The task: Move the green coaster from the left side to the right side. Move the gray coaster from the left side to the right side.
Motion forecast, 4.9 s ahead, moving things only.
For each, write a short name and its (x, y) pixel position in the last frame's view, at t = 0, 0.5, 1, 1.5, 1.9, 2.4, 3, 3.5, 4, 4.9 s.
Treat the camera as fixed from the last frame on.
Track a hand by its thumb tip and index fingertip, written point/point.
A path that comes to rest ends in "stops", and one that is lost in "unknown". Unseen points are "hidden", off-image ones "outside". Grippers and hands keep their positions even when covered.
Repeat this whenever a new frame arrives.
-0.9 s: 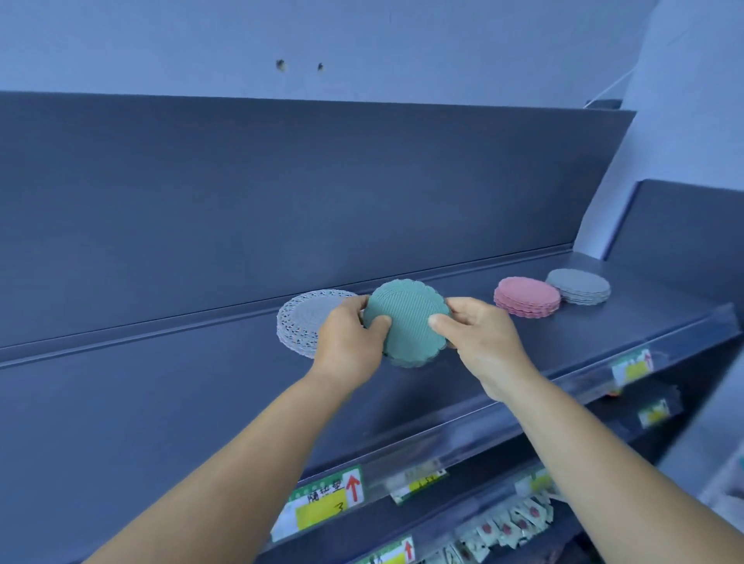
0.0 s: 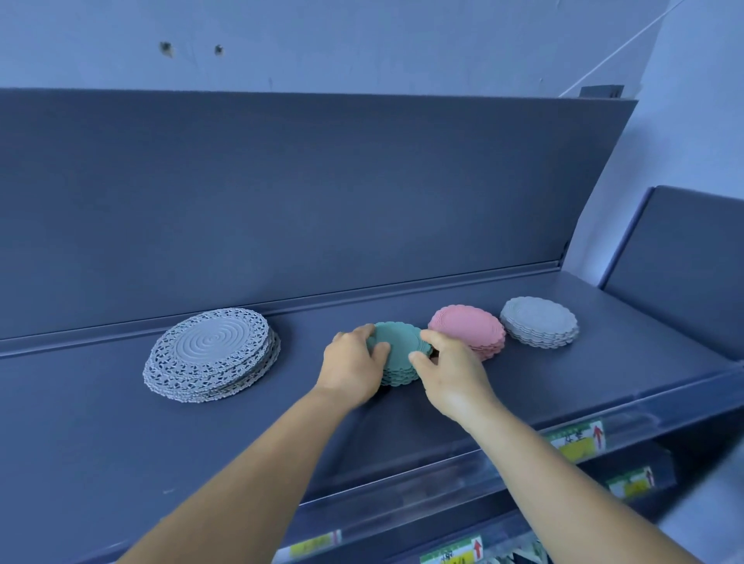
stack of gray lace-edged coasters: (212, 354) (212, 354) (212, 354) (224, 353) (237, 349) (193, 315) (187, 343) (131, 363) (132, 410) (141, 410)
left hand: (381, 340)/(374, 326) (374, 345)/(367, 327) (231, 356)/(215, 326) (182, 357)/(164, 329) (187, 361)/(170, 318) (132, 334)/(123, 312) (113, 354)/(108, 330) (28, 372)/(33, 355) (49, 400)/(29, 420) (27, 415)/(17, 441)
right hand: (413, 349)/(421, 326) (402, 354)/(414, 337) (265, 356)/(278, 318) (222, 345)/(267, 321) (231, 351)/(263, 332) (196, 336)/(190, 292) (204, 353)/(212, 311) (150, 351)/(166, 304) (148, 378)/(167, 390) (162, 378)/(199, 372)

